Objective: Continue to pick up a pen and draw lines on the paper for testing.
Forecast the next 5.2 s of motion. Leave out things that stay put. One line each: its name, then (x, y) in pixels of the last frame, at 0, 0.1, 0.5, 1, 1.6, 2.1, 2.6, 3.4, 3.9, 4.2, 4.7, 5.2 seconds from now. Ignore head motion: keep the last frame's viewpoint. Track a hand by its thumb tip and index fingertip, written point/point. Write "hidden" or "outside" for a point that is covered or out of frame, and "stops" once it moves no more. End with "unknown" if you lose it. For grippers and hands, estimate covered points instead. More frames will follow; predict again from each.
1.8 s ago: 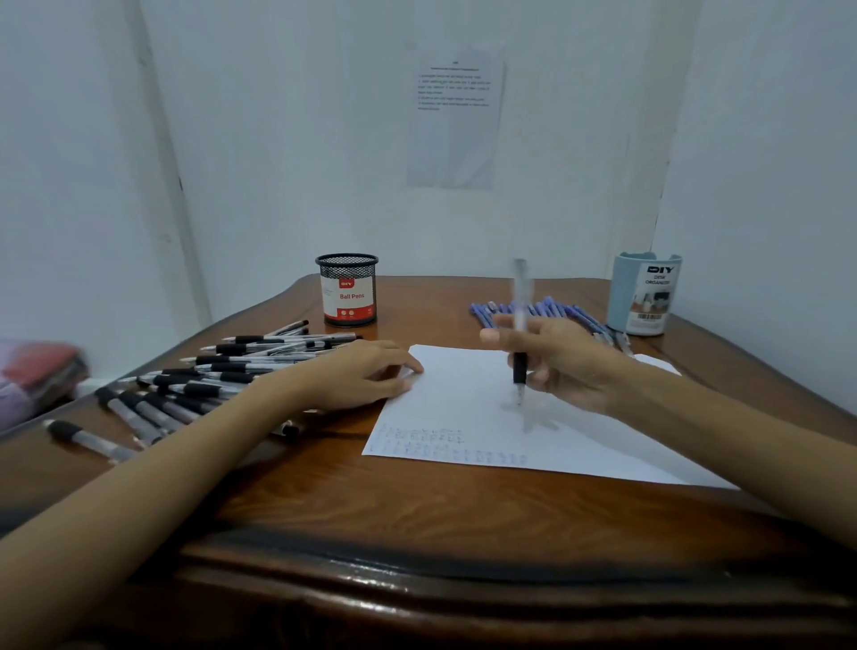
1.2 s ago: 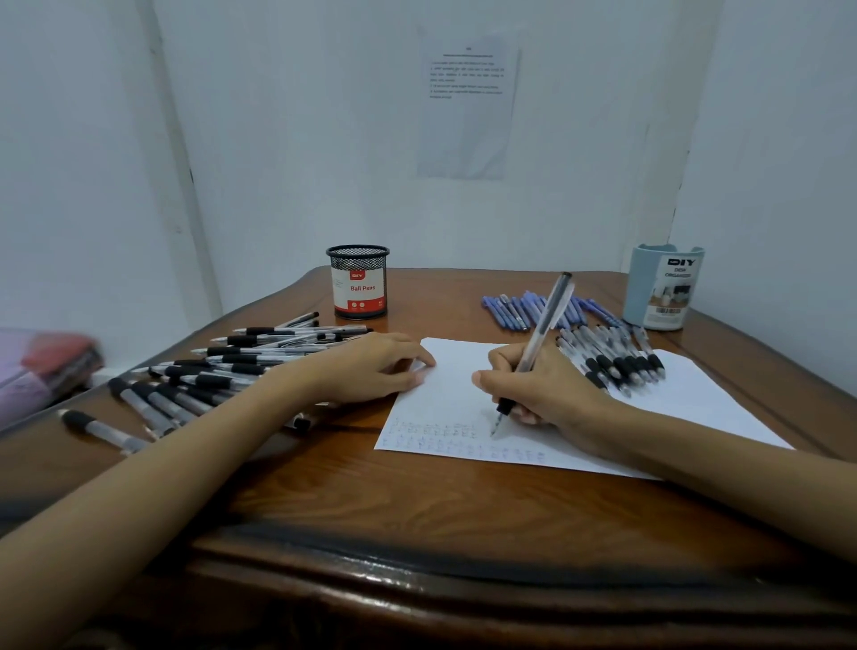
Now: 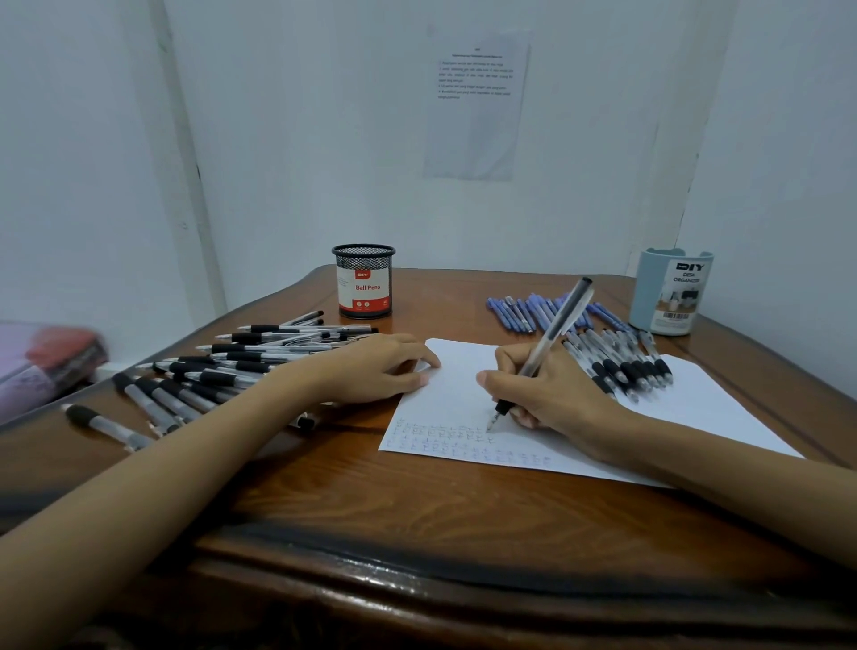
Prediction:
clear pen with black grip: (538, 354) (540, 351) (549, 342) (529, 372) (540, 357) (635, 352) hidden hidden hidden hidden hidden hidden
clear pen with black grip: hidden hidden hidden hidden hidden hidden (347, 332) (459, 285) (569, 364) (567, 353) (562, 344) (532, 349)
left hand: (429, 374)/(446, 362) (429, 374)/(446, 362) (430, 375)/(446, 365) (431, 374)/(448, 364) (430, 374)/(447, 362) (431, 372)/(448, 361) (337, 319)/(341, 306) (356, 323)/(366, 306) (451, 381)/(466, 363) (443, 376)/(462, 356) (441, 376)/(457, 366) (442, 376)/(458, 366)
right hand: (480, 378)/(513, 396) (485, 381)/(517, 394) (473, 351)/(510, 381) (501, 329)/(478, 366) (507, 327)/(484, 353) (606, 335)/(611, 322) (433, 309)/(415, 311) (452, 231)/(449, 239) (531, 325)/(518, 307) (520, 356)/(550, 333) (479, 356)/(501, 390) (475, 386)/(515, 406)

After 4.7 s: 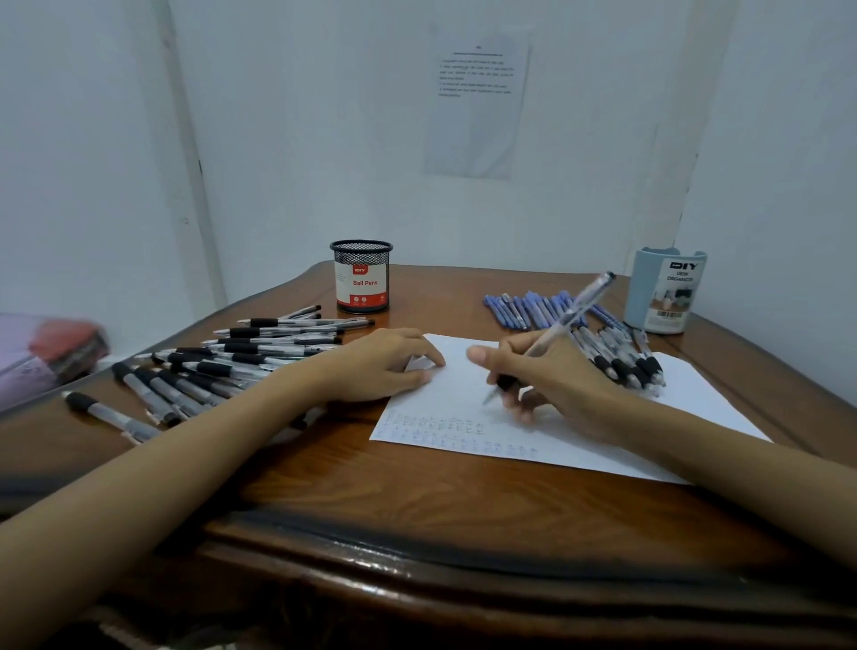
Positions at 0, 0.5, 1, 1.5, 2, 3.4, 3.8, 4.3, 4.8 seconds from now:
clear pen with black grip: (549, 338) (521, 344) (523, 345) (528, 342) (560, 326) (635, 348) hidden hidden hidden
clear pen with black grip: (333, 324) (333, 324) (333, 324) (333, 324) (333, 324) (333, 324) (333, 324) (330, 326) (493, 288)
left hand: (434, 370)/(450, 361) (436, 370)/(452, 361) (435, 369)/(451, 359) (434, 370)/(452, 360) (434, 370)/(450, 361) (451, 366)/(468, 355) (308, 308)/(310, 297) (266, 323)/(264, 322) (354, 307)/(358, 294)
right hand: (468, 349)/(490, 383) (466, 379)/(504, 399) (461, 372)/(494, 399) (465, 366)/(501, 396) (519, 287)/(496, 375) (610, 319)/(612, 314) (426, 301)/(415, 297) (365, 327)/(368, 325) (495, 239)/(498, 231)

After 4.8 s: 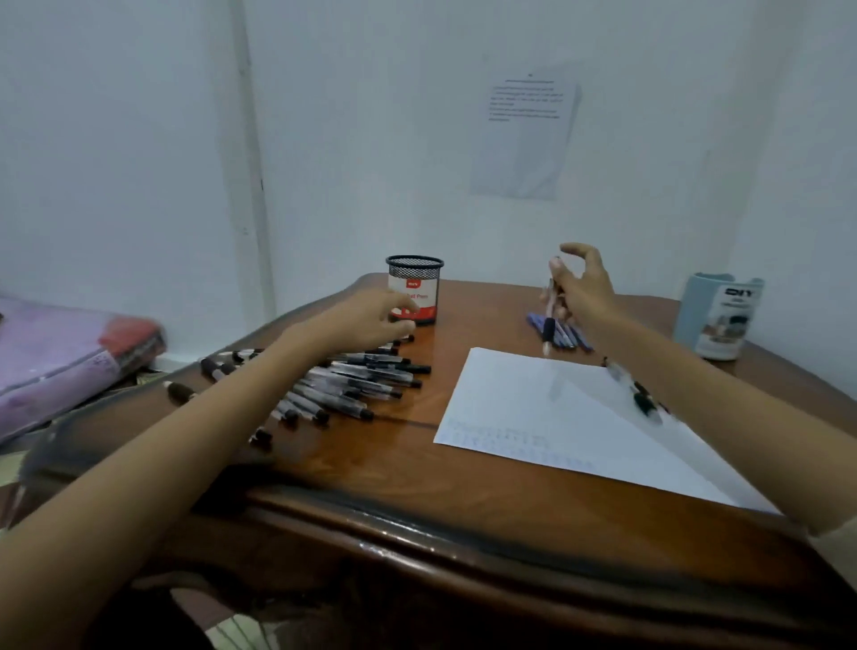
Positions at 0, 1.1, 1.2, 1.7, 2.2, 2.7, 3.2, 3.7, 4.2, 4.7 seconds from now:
clear pen with black grip: (550, 308) (575, 361) (608, 364) (597, 373) (599, 372) (599, 368) (602, 363) (602, 377) (619, 370) (686, 369)
left hand: (416, 320)/(419, 308) (495, 383)/(503, 373) (494, 383)/(508, 375) (494, 383)/(509, 375) (495, 385)/(508, 375) (493, 384)/(508, 375) (493, 384)/(507, 375) (494, 384)/(508, 376) (497, 381)/(510, 371) (525, 383)/(535, 371)
right hand: (552, 261)/(555, 254) (561, 334)/(520, 360) (546, 350)/(542, 379) (527, 388)/(581, 402) (540, 386)/(582, 403) (544, 390)/(584, 397) (537, 367)/(572, 398) (572, 321)/(540, 348) (584, 346)/(571, 342) (655, 349)/(650, 337)

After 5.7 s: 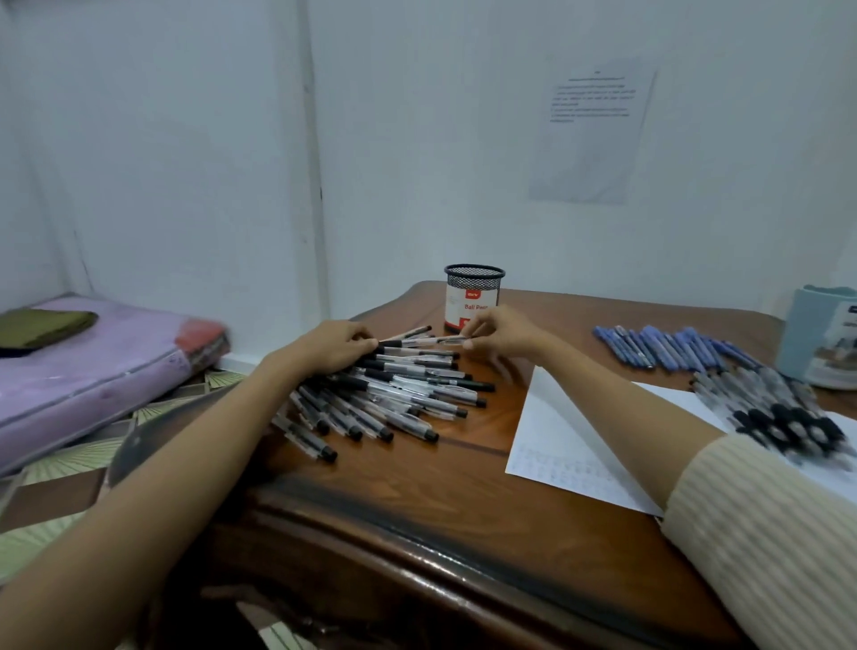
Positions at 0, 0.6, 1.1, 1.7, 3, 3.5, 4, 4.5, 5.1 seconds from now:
clear pen with black grip: (431, 342) (659, 358) (705, 419) (703, 390) (708, 398) (711, 394) (705, 396) (696, 419) (784, 369)
left hand: (376, 337)/(373, 337) (559, 358)/(550, 360) (577, 399)/(583, 388) (576, 406)/(580, 389) (573, 406)/(578, 390) (573, 407)/(577, 390) (571, 404)/(578, 393) (570, 404)/(580, 391) (591, 389)/(596, 368)
right hand: (461, 345)/(460, 340) (644, 318)/(659, 330) (654, 364)/(643, 346) (660, 351)/(609, 390) (628, 420)/(682, 440) (630, 417)/(683, 432) (635, 375)/(632, 381) (648, 380)/(624, 359) (739, 347)/(734, 324)

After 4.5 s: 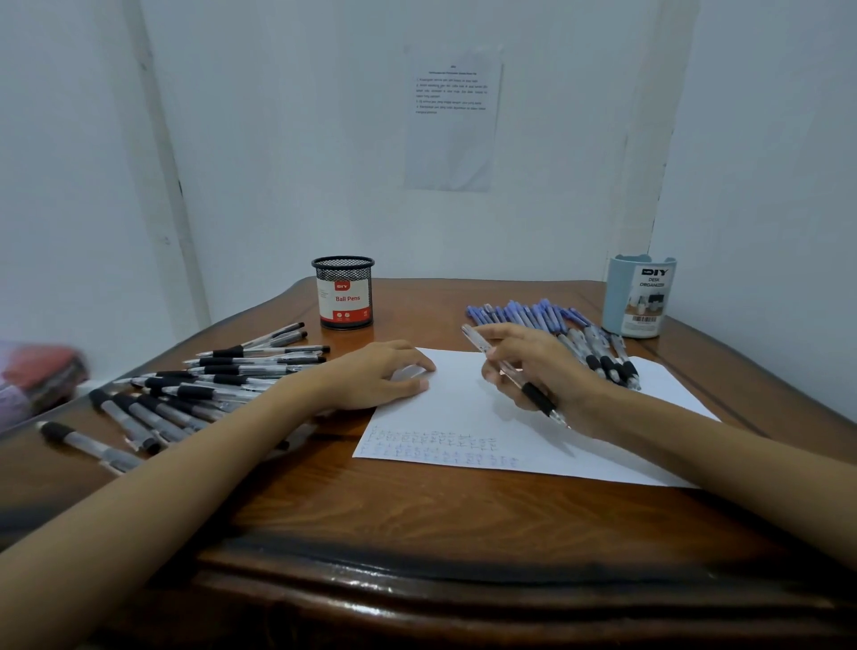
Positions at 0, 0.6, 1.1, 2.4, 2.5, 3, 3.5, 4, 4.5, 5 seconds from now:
clear pen with black grip: (514, 377) (586, 325) (579, 344) hidden hidden hidden hidden hidden hidden hidden
clear pen with black grip: (288, 350) (288, 350) hidden (447, 312) (475, 334) (524, 385) (513, 343) (535, 361) stops
left hand: (429, 380)/(441, 367) (446, 364)/(454, 344) (433, 347)/(434, 331) (340, 326)/(346, 314) (383, 336)/(388, 326) (434, 377)/(442, 366) stops
right hand: (484, 349)/(463, 332) (559, 311)/(558, 292) (550, 319)/(545, 312) (453, 261)/(448, 269) (468, 290)/(464, 286) (493, 343)/(480, 335) (505, 310)/(467, 335) (457, 383)/(506, 406) (482, 397)/(516, 404) (480, 394)/(514, 400)

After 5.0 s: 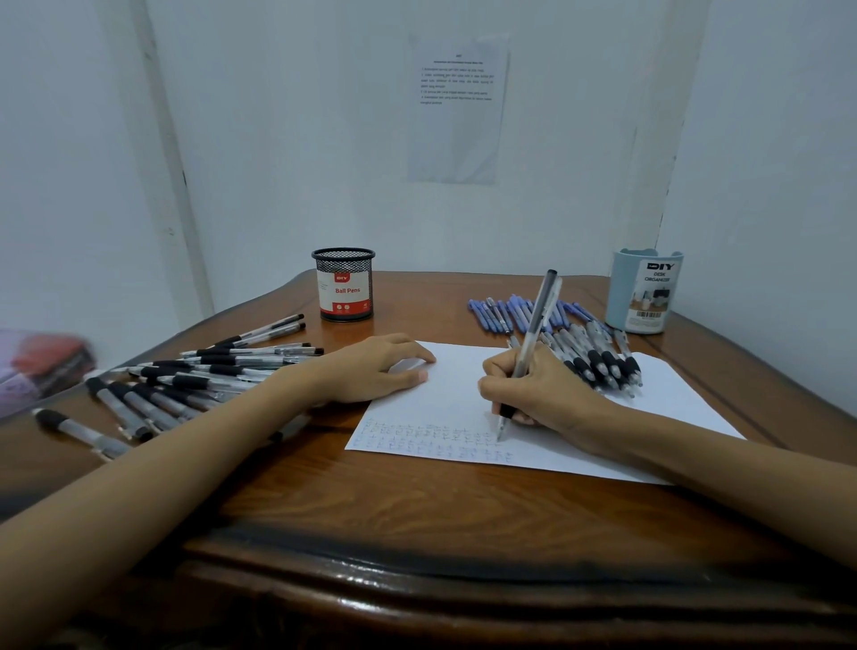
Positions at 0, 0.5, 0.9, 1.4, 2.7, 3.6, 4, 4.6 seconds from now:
clear pen with black grip: (526, 354) (530, 348) (550, 325) (542, 341) (534, 361) hidden hidden hidden
clear pen with black grip: hidden hidden hidden hidden hidden (271, 349) (283, 323) (528, 349)
left hand: (428, 371)/(440, 358) (427, 371)/(440, 358) (426, 372)/(438, 360) (426, 372)/(441, 359) (426, 371)/(441, 359) (236, 339)/(238, 329) (237, 326)/(242, 315) (446, 363)/(450, 346)
right hand: (476, 388)/(509, 395) (480, 381)/(501, 395) (474, 337)/(508, 369) (527, 305)/(502, 325) (511, 342)/(504, 337) (283, 342)/(280, 341) (308, 316)/(305, 307) (522, 300)/(517, 307)

